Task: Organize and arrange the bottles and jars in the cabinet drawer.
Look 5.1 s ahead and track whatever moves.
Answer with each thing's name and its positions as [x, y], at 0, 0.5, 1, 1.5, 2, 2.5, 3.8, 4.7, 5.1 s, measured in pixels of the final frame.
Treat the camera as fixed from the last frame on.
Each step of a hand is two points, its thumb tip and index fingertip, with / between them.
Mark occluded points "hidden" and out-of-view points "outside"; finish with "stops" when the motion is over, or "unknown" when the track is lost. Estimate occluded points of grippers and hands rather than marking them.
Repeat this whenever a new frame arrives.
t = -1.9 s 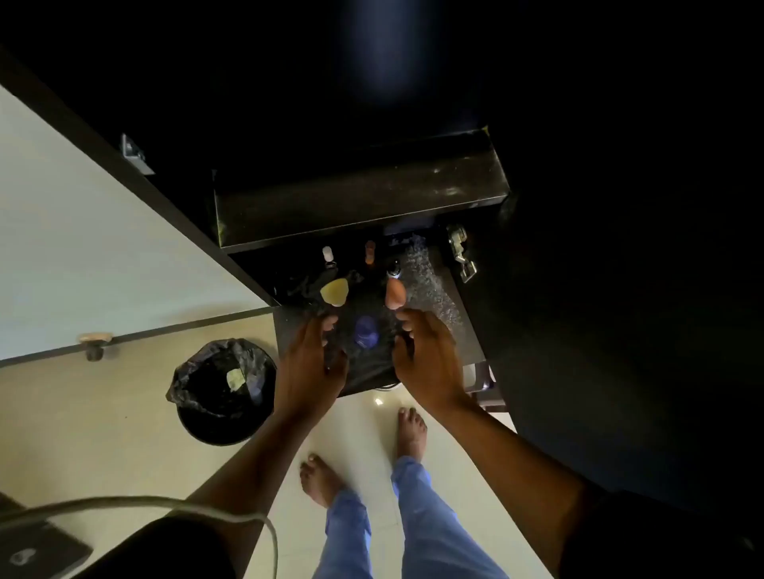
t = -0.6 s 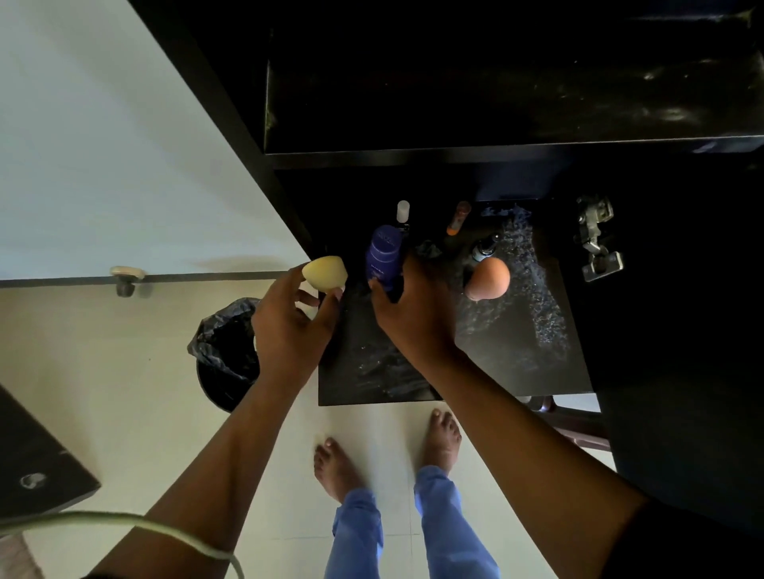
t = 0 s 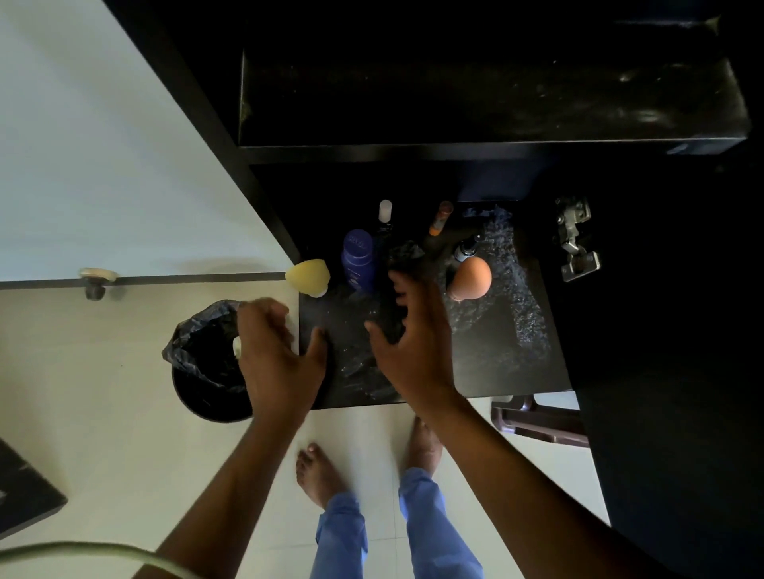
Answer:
peach cosmetic tube: [470, 279] [470, 280] [464, 282] [443, 298] [370, 329] [326, 311] stops
small black dropper bottle: [466, 249] [466, 249] [466, 249] [466, 249] [434, 286] [363, 311] stops
nail polish bottle with white cap: [384, 215] [384, 215] [384, 215] [384, 215] [384, 215] [384, 215] [384, 215] [413, 230] [403, 330]
orange lip balm stick: [441, 217] [441, 217] [441, 217] [441, 217] [441, 217] [441, 217] [441, 220] [469, 246] [453, 316]
left hand: [316, 334]/[286, 319] [444, 283]/[443, 271] [455, 304]/[462, 259] [441, 311]/[437, 287] [374, 342]/[361, 321] [334, 322]/[316, 302] [447, 245]/[406, 207] [449, 255]/[426, 235] [411, 359]/[414, 338]
right hand: [370, 325]/[392, 277] [451, 302]/[499, 283] [447, 298]/[463, 269] [477, 270]/[494, 236] [425, 298]/[433, 281] [358, 322]/[360, 296] [449, 231]/[450, 221] [463, 256]/[467, 237] [445, 327]/[446, 315]

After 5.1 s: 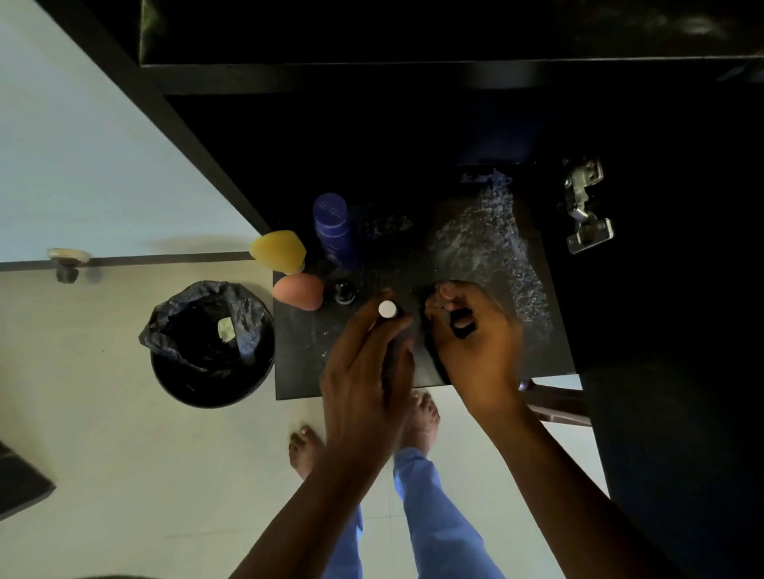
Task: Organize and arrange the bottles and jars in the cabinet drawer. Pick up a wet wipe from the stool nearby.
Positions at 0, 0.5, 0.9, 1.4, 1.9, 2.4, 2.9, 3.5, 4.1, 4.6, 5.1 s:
nail polish bottle with white cap: [388, 310] [305, 336] stops
orange lip balm stick: [445, 294] [363, 324] [354, 322] [351, 328] stops
left hand: [397, 342]/[400, 320] [306, 359]/[319, 345] [299, 358]/[313, 350] [289, 373]/[305, 366] outside/[281, 455] unknown
right hand: [436, 307]/[437, 293] [364, 334]/[365, 319] [353, 331]/[356, 317] [372, 352]/[375, 305] [526, 432]/[566, 311] unknown

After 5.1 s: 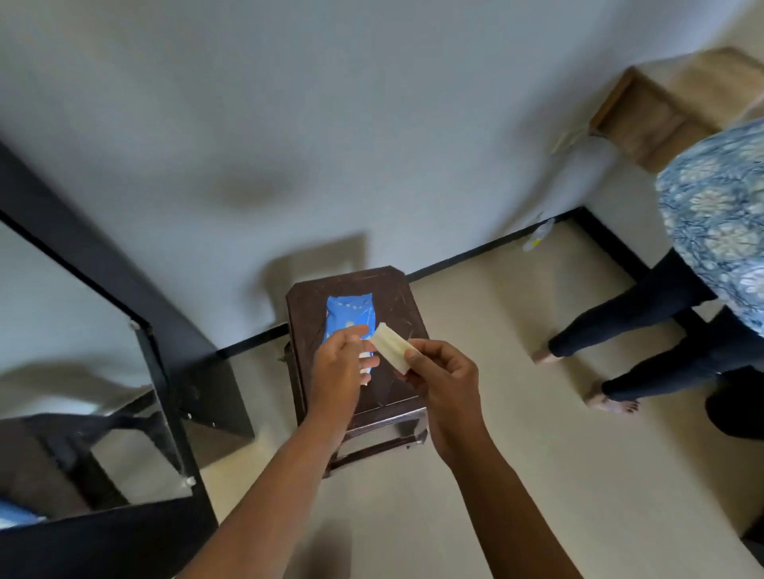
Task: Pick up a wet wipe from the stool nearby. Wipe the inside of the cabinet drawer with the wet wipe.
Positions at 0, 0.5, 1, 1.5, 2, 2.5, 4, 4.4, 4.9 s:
folded white wet wipe: [393, 346] outside hidden hidden outside outside [18, 310] outside outside
left hand: [359, 338]/[373, 331] [400, 525]/[433, 504] outside outside outside [34, 448]/outside [41, 453]/outside stops
right hand: [408, 354]/[405, 348] outside/[459, 568] outside outside [32, 416]/[31, 417] [43, 310]/[47, 314] [87, 338]/[101, 313] [43, 356]/[27, 321] [63, 359]/[44, 322]

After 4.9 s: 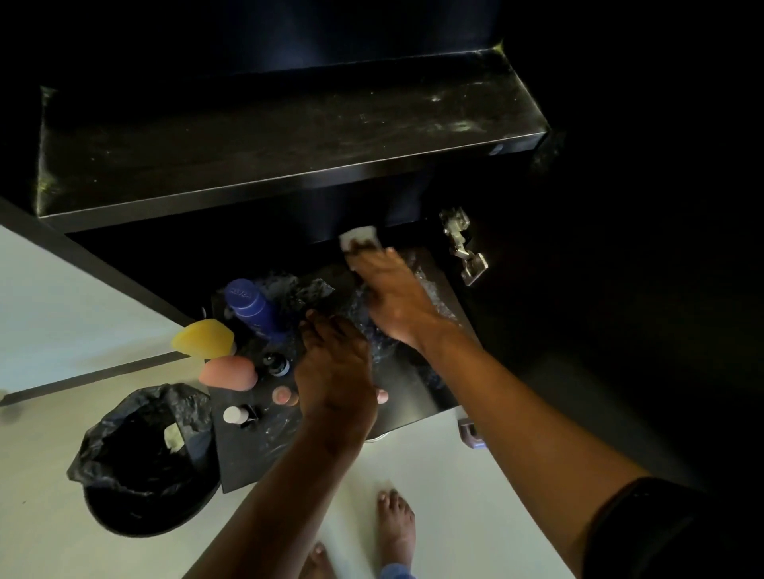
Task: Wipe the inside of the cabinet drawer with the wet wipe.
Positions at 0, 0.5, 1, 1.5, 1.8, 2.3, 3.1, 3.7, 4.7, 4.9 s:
folded white wet wipe: [359, 242] [397, 267] [416, 232] [451, 317] [425, 247] [465, 332] [424, 298] [454, 316] [453, 378] [485, 374]
left hand: [385, 392]/[331, 306] [387, 395]/[331, 308] [390, 397]/[329, 311] [389, 392]/[332, 308] [390, 399]/[331, 312] [392, 395]/[332, 309] [416, 457]/[371, 381] [402, 441]/[372, 383] [375, 496]/[344, 425] [373, 495]/[342, 425]
right hand: [373, 290]/[354, 244] [386, 306]/[386, 268] [395, 265]/[404, 241] [419, 353]/[441, 315] [393, 280]/[414, 252] [431, 374]/[457, 334] [404, 344]/[411, 307] [427, 359]/[450, 319] [440, 433]/[446, 387] [463, 425]/[482, 383]

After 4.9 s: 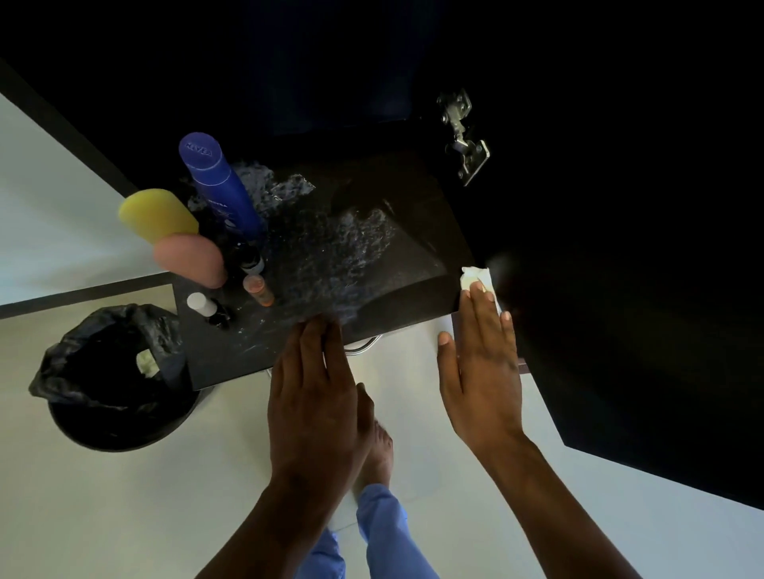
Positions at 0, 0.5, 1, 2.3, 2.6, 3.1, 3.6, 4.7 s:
folded white wet wipe: [476, 283] [472, 270] [390, 294] [403, 196] [364, 282] [310, 139] [359, 300] [343, 176]
right hand: [450, 333]/[473, 293] [434, 317]/[462, 281] [388, 353]/[385, 310] [391, 236]/[393, 208] [372, 333]/[360, 299] [308, 178]/[304, 151] [371, 349]/[355, 315] [336, 227]/[339, 189]

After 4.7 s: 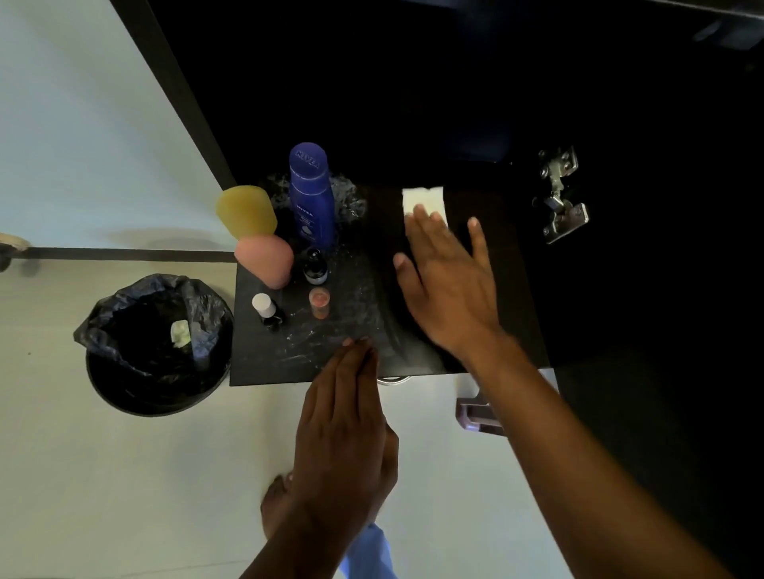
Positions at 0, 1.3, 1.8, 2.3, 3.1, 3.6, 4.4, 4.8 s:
nail polish bottle with white cap: [266, 308] [266, 308] [266, 308] [266, 308] [309, 309] [443, 186] [457, 166] [457, 166]
orange lip balm stick: [319, 302] [319, 302] [319, 302] [319, 302] [366, 275] [491, 183] [490, 175] [490, 175]
folded white wet wipe: [424, 205] [361, 343] [317, 348] [299, 359] [302, 351] stops
left hand: [372, 429]/[364, 358] [302, 449]/[280, 378] [275, 427]/[252, 366] [258, 348]/[225, 306] [320, 316]/[315, 294] [446, 194]/[442, 180] [467, 192]/[451, 153] [369, 300]/[371, 301]
right hand: [406, 255]/[415, 217] [359, 407]/[354, 362] [295, 414]/[306, 367] [308, 379]/[319, 344] [359, 282]/[358, 277] [486, 184]/[491, 176] [499, 192]/[528, 153] [392, 271]/[397, 249]

